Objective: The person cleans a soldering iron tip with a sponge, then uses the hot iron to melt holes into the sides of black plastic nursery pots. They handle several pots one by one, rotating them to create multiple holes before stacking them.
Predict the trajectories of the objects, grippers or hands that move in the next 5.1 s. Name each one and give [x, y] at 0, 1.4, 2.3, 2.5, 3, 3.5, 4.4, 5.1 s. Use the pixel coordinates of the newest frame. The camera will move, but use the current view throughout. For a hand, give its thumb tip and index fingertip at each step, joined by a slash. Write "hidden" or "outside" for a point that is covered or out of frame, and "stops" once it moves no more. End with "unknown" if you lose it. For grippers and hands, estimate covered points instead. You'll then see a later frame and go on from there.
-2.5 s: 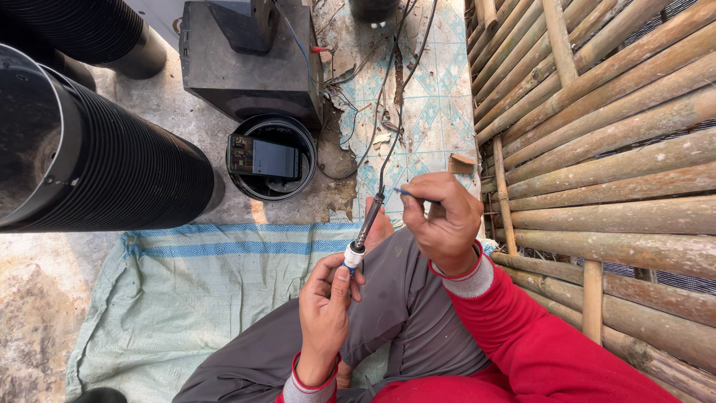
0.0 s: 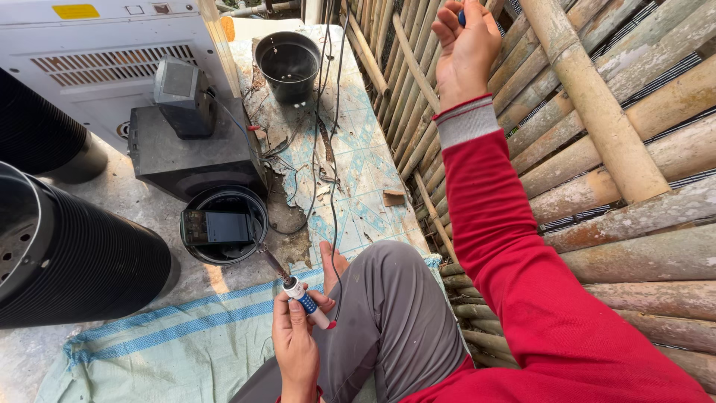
white and blue soldering iron: [298, 292] [237, 302] [280, 295] [281, 296] [331, 229] [336, 153] [320, 172] [337, 222]
small blue-handled blade: [462, 18] [327, 273] [214, 148] stops
grey plastic pot with holes in its rim: [13, 233] [13, 233] [13, 233] [13, 233] [13, 233] [13, 233] outside [222, 298]
nested black plastic pots: hidden hidden hidden hidden hidden hidden [23, 251] [282, 293]
left hand: [291, 301]/[306, 288] [284, 286]/[264, 277] [280, 286]/[298, 257] [278, 288]/[298, 254] [325, 313]/[299, 286] [64, 290]/outside outside [289, 354]/[223, 337]
right hand: outside [336, 276]/[340, 274] [302, 210]/[309, 212] [365, 308]/[364, 305] [362, 227]/[340, 219] [368, 139]/[339, 141] [340, 168]/[322, 164] [367, 220]/[341, 196]

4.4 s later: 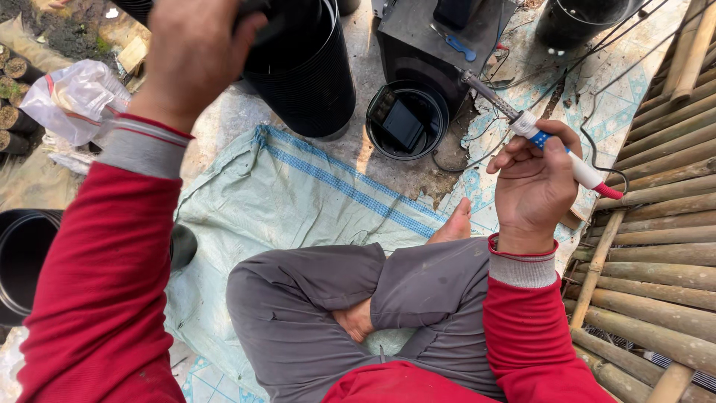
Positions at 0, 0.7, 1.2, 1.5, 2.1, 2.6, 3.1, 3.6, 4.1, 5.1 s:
white and blue soldering iron: [533, 133] [511, 192] [500, 160] [486, 166] [447, 190] [435, 196] [436, 195] [426, 194] [421, 191] [466, 144]
grey plastic pot with holes in its rim: [263, 17] [374, 176] [372, 193] [383, 184] [375, 180] stops
nested black plastic pots: [285, 39] [416, 210] [383, 231] [393, 222] [384, 219] [386, 218] [387, 217] [387, 218] [386, 217] [385, 239]
left hand: [247, 27]/[237, 19] [384, 258]/[353, 203] [375, 231]/[372, 188] [384, 216]/[377, 175] [377, 213]/[371, 174] [381, 214]/[375, 173] [383, 213]/[376, 172] [383, 214]/[376, 172] [382, 215]/[375, 174] [346, 230]/[343, 182]
right hand: [559, 144]/[543, 127] [545, 214]/[540, 171] [535, 162]/[510, 149] [491, 159]/[488, 154] [437, 185]/[440, 185] [426, 186]/[429, 189] [423, 185]/[429, 191] [411, 184]/[418, 190] [406, 183]/[415, 190] [485, 146]/[465, 140]

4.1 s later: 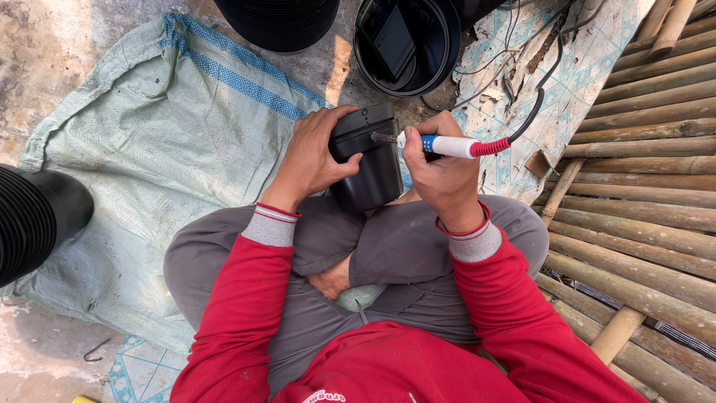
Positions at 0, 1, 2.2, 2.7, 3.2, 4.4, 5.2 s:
white and blue soldering iron: [425, 142] [490, 87] [504, 127] [440, 151] [433, 148] [422, 145] [480, 105]
grey plastic pot with holes in its rim: [361, 119] [376, 126] [367, 143] [359, 124] [359, 123] [359, 125] [364, 130]
nested black plastic pots: [366, 166] [383, 202] [369, 192] [363, 173] [364, 171] [363, 172] [374, 180]
left hand: [360, 162]/[355, 109] [334, 192]/[325, 124] [361, 187]/[358, 136] [356, 166]/[351, 116] [359, 164]/[351, 113] [359, 165]/[351, 116] [347, 181]/[342, 127]
right hand: [407, 130]/[417, 140] [515, 94]/[488, 81] [538, 117]/[513, 119] [427, 140]/[434, 145] [420, 137]/[428, 142] [405, 137]/[413, 142] [493, 96]/[482, 96]

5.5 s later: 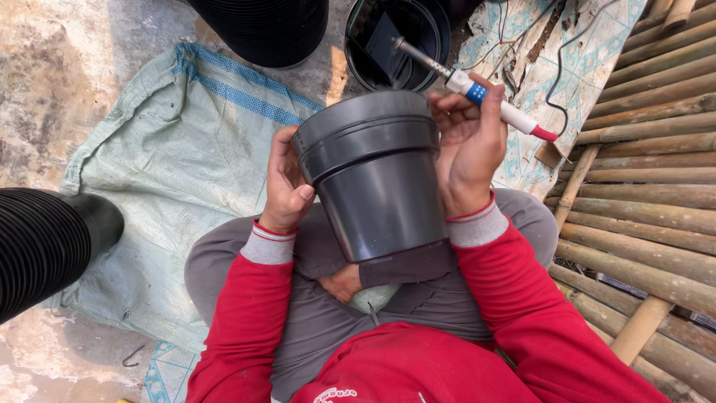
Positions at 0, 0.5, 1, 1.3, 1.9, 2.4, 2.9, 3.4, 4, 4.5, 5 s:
white and blue soldering iron: [470, 88] [455, 113] [441, 120] [467, 146] [435, 151] [429, 148] [420, 148] [411, 145] [458, 144] [574, 92] [556, 93]
grey plastic pot with holes in its rim: [361, 115] [384, 157] [378, 165] [357, 135] [357, 127] [360, 126] [360, 127] [358, 129] [351, 124] outside outside
nested black plastic pots: [377, 188] [384, 216] [387, 218] [371, 184] [366, 175] [367, 174] [367, 175] [366, 175] [361, 172] outside outside
left hand: [310, 187]/[303, 124] [307, 189]/[334, 150] [352, 179]/[336, 186] [327, 124]/[326, 151] [330, 115]/[330, 147] [331, 115]/[335, 142] [331, 117]/[334, 145] [331, 116]/[331, 147] [319, 112]/[324, 136] outside outside
right hand: [501, 96]/[468, 83] [468, 106]/[457, 100] [436, 113]/[431, 108] [460, 135]/[461, 134] [421, 137]/[423, 142] [415, 135]/[421, 141] [403, 135]/[411, 141] [397, 133]/[404, 140] [449, 128]/[449, 135] [605, 83]/[576, 96] [593, 74]/[566, 95]

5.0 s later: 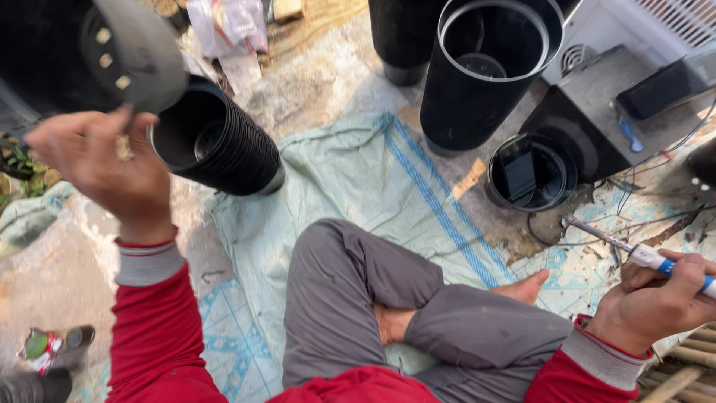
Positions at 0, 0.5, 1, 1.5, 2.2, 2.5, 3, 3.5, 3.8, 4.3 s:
white and blue soldering iron: [654, 261] [634, 251] [623, 248] [618, 245] [667, 290] [638, 262] [571, 263] [542, 252] stops
grey plastic pot with holes in its rim: [125, 58] outside [494, 21] [495, 14] [535, 197] [495, 190] [469, 219] [475, 218] stops
nested black plastic pots: hidden hidden hidden [480, 65] [544, 269] [508, 248] [458, 255] stops
left hand: [157, 123]/[140, 115] [487, 66]/[476, 61] [494, 84]/[478, 73] [495, 74]/[481, 66] [497, 236]/[487, 202] [477, 243]/[470, 188] [457, 242]/[472, 206] [462, 206]/[448, 220] stops
right hand: [694, 259]/[664, 268] [655, 239]/[643, 245] [649, 239]/[629, 243] [647, 237]/[629, 242] [701, 326]/[697, 298] [664, 281]/[655, 259] [571, 249]/[564, 250] [542, 241]/[537, 244] [539, 241]/[536, 245] [535, 240]/[531, 244]

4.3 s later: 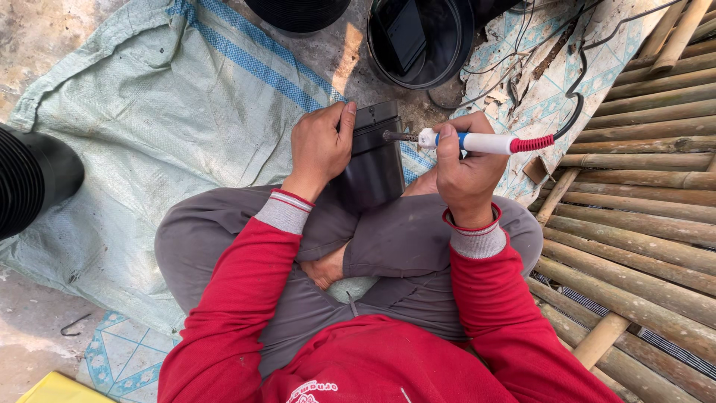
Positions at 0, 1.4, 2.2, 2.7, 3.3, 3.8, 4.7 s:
white and blue soldering iron: [452, 140] [429, 137] [470, 108] [468, 138] [434, 148] [431, 144] [417, 137]
grey plastic pot with holes in its rim: [373, 113] [370, 113] [392, 144] [371, 121] [360, 108] stops
nested black plastic pots: [370, 163] [367, 164] [381, 203] [373, 174] [359, 160] stops
left hand: [353, 104]/[343, 130] [351, 102]/[341, 129] [286, 119]/[340, 102] [334, 113]/[325, 137] [333, 93]/[325, 124] stops
right hand: [447, 127]/[443, 133] [416, 127]/[416, 133] [491, 106]/[473, 101] [465, 131]/[462, 122] [423, 138]/[423, 137] [422, 135]/[420, 135] [404, 130]/[407, 132]

